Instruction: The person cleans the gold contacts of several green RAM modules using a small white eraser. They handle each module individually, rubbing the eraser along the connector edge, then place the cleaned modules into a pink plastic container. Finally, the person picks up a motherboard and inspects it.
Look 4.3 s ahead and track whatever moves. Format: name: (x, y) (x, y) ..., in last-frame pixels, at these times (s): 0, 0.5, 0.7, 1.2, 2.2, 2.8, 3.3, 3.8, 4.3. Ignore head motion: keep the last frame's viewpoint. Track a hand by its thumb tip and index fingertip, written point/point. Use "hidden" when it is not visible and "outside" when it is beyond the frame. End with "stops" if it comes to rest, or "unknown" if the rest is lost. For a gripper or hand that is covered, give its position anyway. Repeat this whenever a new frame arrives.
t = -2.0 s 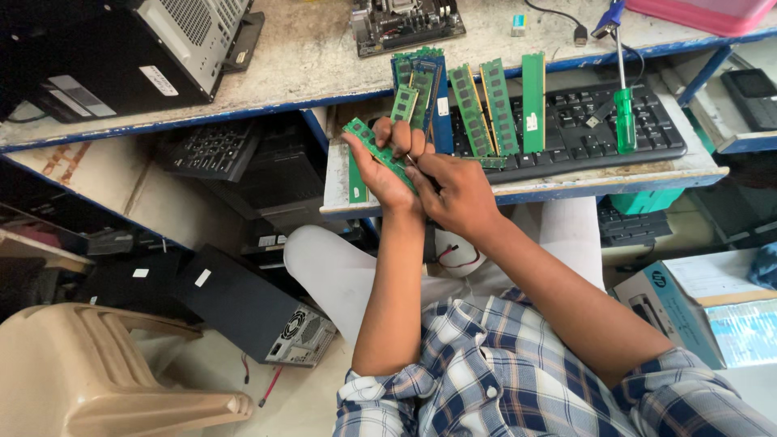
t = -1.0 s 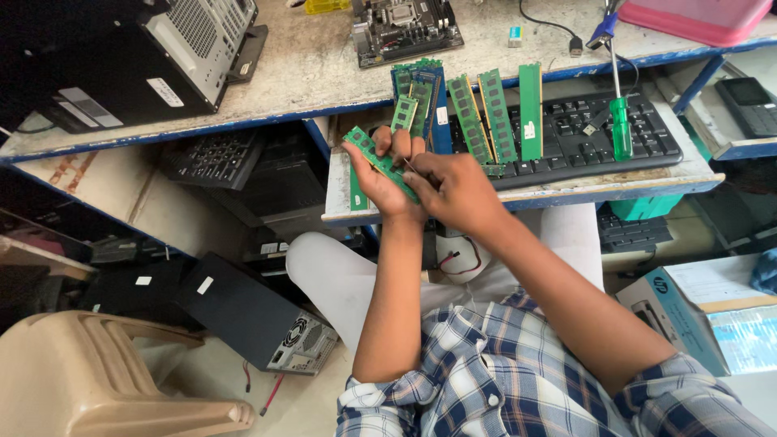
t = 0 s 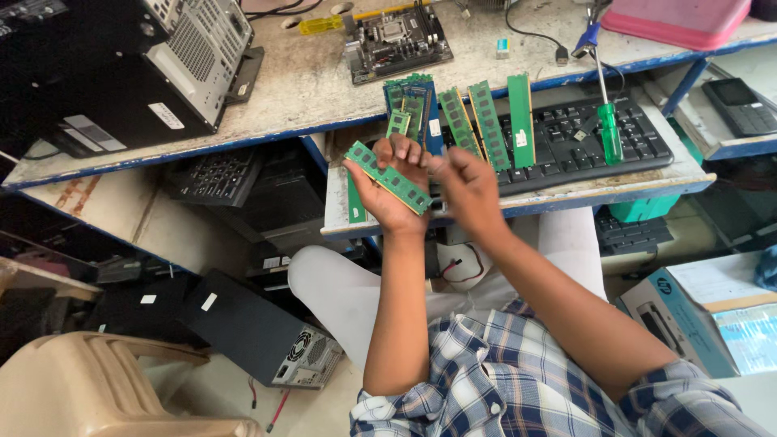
green RAM module: (388, 177) (392, 176) (390, 177) (394, 179) (400, 175) (399, 173) (335, 187) (344, 169) (340, 156)
metal tweezers: (425, 175) (435, 160) (426, 158) (441, 170) hidden (590, 82) (624, 79) stops
left hand: (342, 158)/(385, 168) (344, 155)/(389, 167) (342, 155)/(387, 167) (348, 153)/(392, 168) (352, 154)/(400, 156) (352, 153)/(400, 154) (289, 174)/(332, 164) (363, 178)/(334, 184) (352, 162)/(337, 156)
right hand: (435, 160)/(444, 179) (458, 145)/(441, 165) (435, 177)/(443, 160) (437, 188)/(442, 173) (535, 119)/(537, 93) (572, 129)/(598, 80) (525, 123)/(564, 74) (500, 140)/(533, 96) (498, 143)/(524, 99)

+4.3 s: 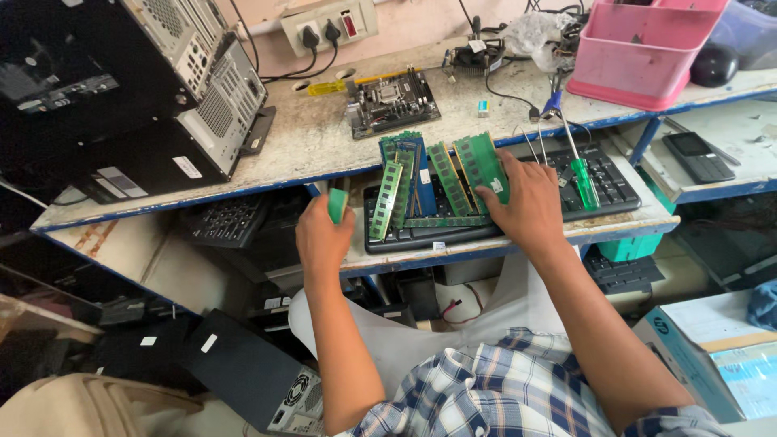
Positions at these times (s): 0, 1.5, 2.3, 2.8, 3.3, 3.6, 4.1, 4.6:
bunch of RAM modules: (425, 182) (410, 170) (347, 204) (444, 158) (435, 165) (431, 172) (461, 175) (462, 179)
left hand: (348, 209)/(335, 204) (440, 177)/(391, 156) (348, 194)/(340, 183) (468, 172)/(424, 142) (454, 161)/(437, 157) (460, 165)/(445, 164) (478, 186)/(453, 140) (484, 195)/(460, 155)
right hand: (480, 191)/(500, 153) (439, 203)/(443, 165) (449, 193)/(449, 170) (467, 176)/(461, 156) (462, 197)/(446, 158) (462, 221)/(445, 158) (444, 231)/(457, 158) (451, 218)/(452, 174)

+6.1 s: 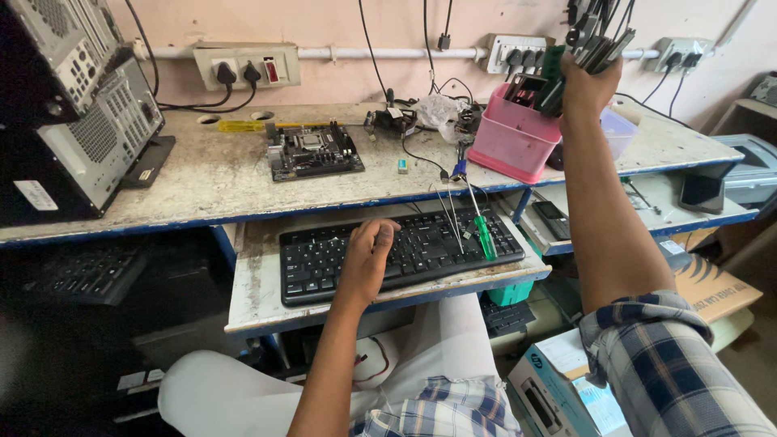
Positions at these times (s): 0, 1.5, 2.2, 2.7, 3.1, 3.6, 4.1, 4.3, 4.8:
bunch of RAM modules: (585, 63) (558, 98) (538, 79) (490, 89) (386, 188) (372, 215) (183, 157) (108, 198) (56, 110)
blue RAM module: hidden hidden (538, 402) (538, 402) (538, 402) (538, 402) (538, 402) (538, 402) (431, 199)
left hand: (389, 226)/(397, 231) (387, 225)/(396, 230) (430, 254)/(412, 230) (421, 239)/(404, 220) (379, 221)/(363, 196) (391, 234)/(363, 202) (222, 167)/(182, 136) (110, 200)/(103, 177) (61, 185)/(35, 158)
right hand: (565, 60)/(594, 48) (540, 86)/(555, 55) (560, 19)/(561, 35) (501, 39)/(499, 38) (373, 171)/(369, 158) (387, 193)/(357, 160) (298, 112)/(283, 115) (421, 109)/(404, 128) (432, 209)/(437, 197)

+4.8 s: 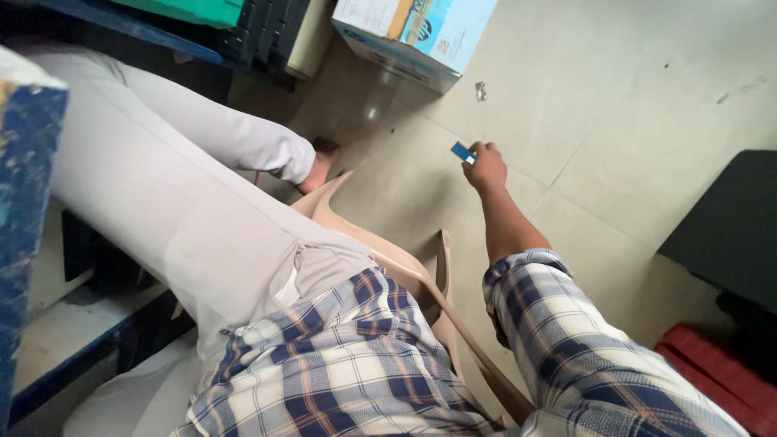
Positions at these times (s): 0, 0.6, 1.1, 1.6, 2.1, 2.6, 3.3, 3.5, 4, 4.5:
bunch of RAM modules: (0, 55) (79, 85) (139, 108) (401, 136) (365, 162) (383, 169) (396, 178) (390, 182) (381, 179) (436, 112)
blue RAM module: (464, 153) (514, 162) (717, 190) hidden hidden hidden hidden hidden hidden hidden
left hand: (23, 144)/outside (50, 144)/(6, 108) (193, 114)/(172, 69) (411, 144)/(410, 128) (384, 161)/(376, 152) (405, 194)/(377, 159) (404, 203)/(394, 174) (406, 204)/(386, 170) (396, 202)/(378, 173) (410, 198)/(371, 165)
right hand: (464, 165)/(470, 151) (515, 169)/(526, 162) (741, 201)/(726, 178) (420, 155)/(412, 135) (400, 176)/(383, 159) (368, 187)/(383, 142) (384, 192)/(382, 141) (380, 194)/(377, 145) (370, 188)/(364, 133) (443, 108)/(451, 86)

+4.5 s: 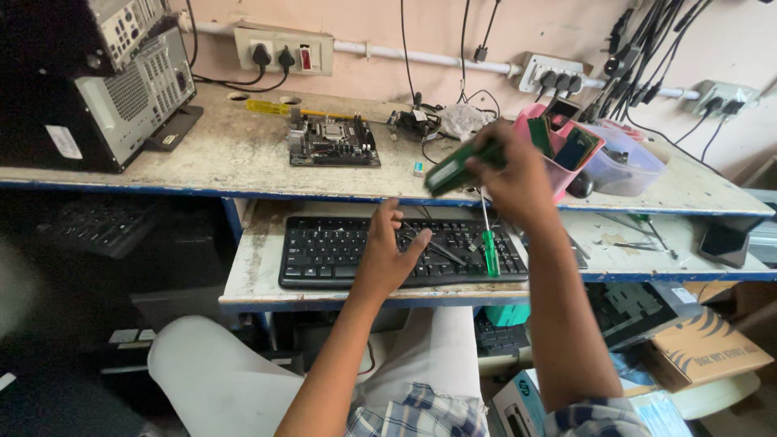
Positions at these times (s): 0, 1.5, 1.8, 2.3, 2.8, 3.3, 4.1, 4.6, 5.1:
bunch of RAM modules: (465, 166) (534, 125) stops
green-handled screwdriver: (489, 242) (508, 214) (557, 190) (506, 177) (468, 168) stops
black motherboard: (333, 141) (333, 141) (333, 141) (333, 141) (322, 138) (324, 149) (365, 189) (369, 198) (366, 198)
left hand: (428, 233)/(396, 201) (406, 223)/(405, 212) (399, 224)/(401, 213) (377, 217)/(377, 209) (358, 211)/(357, 205) (344, 208)/(345, 195) (329, 227)/(322, 200) (330, 226)/(320, 199) (337, 228)/(320, 202)
right hand: (469, 165)/(479, 149) (506, 222)/(512, 208) (546, 216)/(544, 209) (453, 166)/(454, 164) (351, 170)/(350, 150) (361, 175)/(356, 163) (432, 207)/(437, 172) (419, 216)/(415, 191) (410, 216)/(412, 192)

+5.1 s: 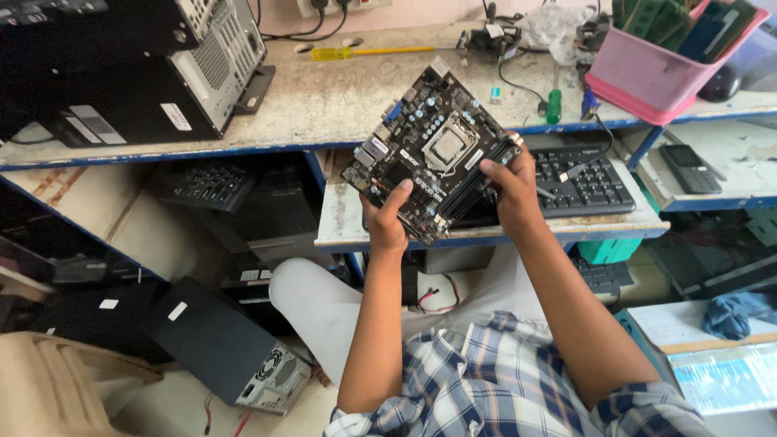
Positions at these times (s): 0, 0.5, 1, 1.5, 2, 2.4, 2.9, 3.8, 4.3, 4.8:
right hand: (486, 165)/(488, 138) (523, 148)/(499, 147) (529, 140)/(500, 144) (526, 139)/(500, 148) (525, 143)/(500, 153) (522, 142)/(497, 142) (527, 141)/(502, 140) (523, 142)/(504, 152) (528, 142)/(503, 143) (508, 155)/(525, 146)

